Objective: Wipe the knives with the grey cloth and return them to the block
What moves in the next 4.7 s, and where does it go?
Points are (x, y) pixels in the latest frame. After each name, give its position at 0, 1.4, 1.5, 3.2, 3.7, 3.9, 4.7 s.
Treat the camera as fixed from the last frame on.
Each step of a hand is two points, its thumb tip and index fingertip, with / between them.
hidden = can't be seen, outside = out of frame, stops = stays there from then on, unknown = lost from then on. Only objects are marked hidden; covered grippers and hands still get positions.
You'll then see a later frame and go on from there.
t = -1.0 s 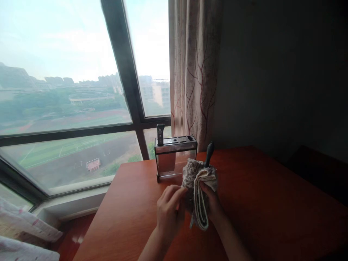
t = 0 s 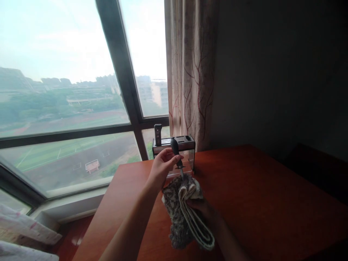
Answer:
grey cloth: (186, 209) (185, 208) (185, 208) hidden (186, 197) stops
black-handled honing steel: (179, 161) (178, 160) (178, 159) (185, 169) (177, 133) (169, 111) (165, 99)
left hand: (180, 156)/(177, 152) (187, 159)/(178, 154) (190, 163)/(180, 156) (187, 163)/(189, 161) (180, 122)/(177, 124) (172, 99)/(169, 101) (166, 88)/(166, 89)

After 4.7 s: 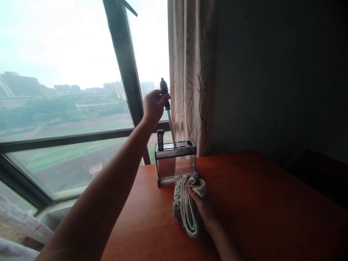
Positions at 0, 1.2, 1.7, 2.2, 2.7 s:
black-handled honing steel: (167, 107) (173, 121) (175, 139) (175, 133) (175, 133)
left hand: (169, 96)/(169, 97) (173, 114)/(174, 101) (178, 130)/(178, 129) (180, 144)/(183, 137) (185, 193)/(187, 189)
right hand: (190, 189)/(188, 184) (190, 188)/(189, 185) (190, 189)/(187, 187) (195, 186)/(187, 189) (204, 185)/(190, 187)

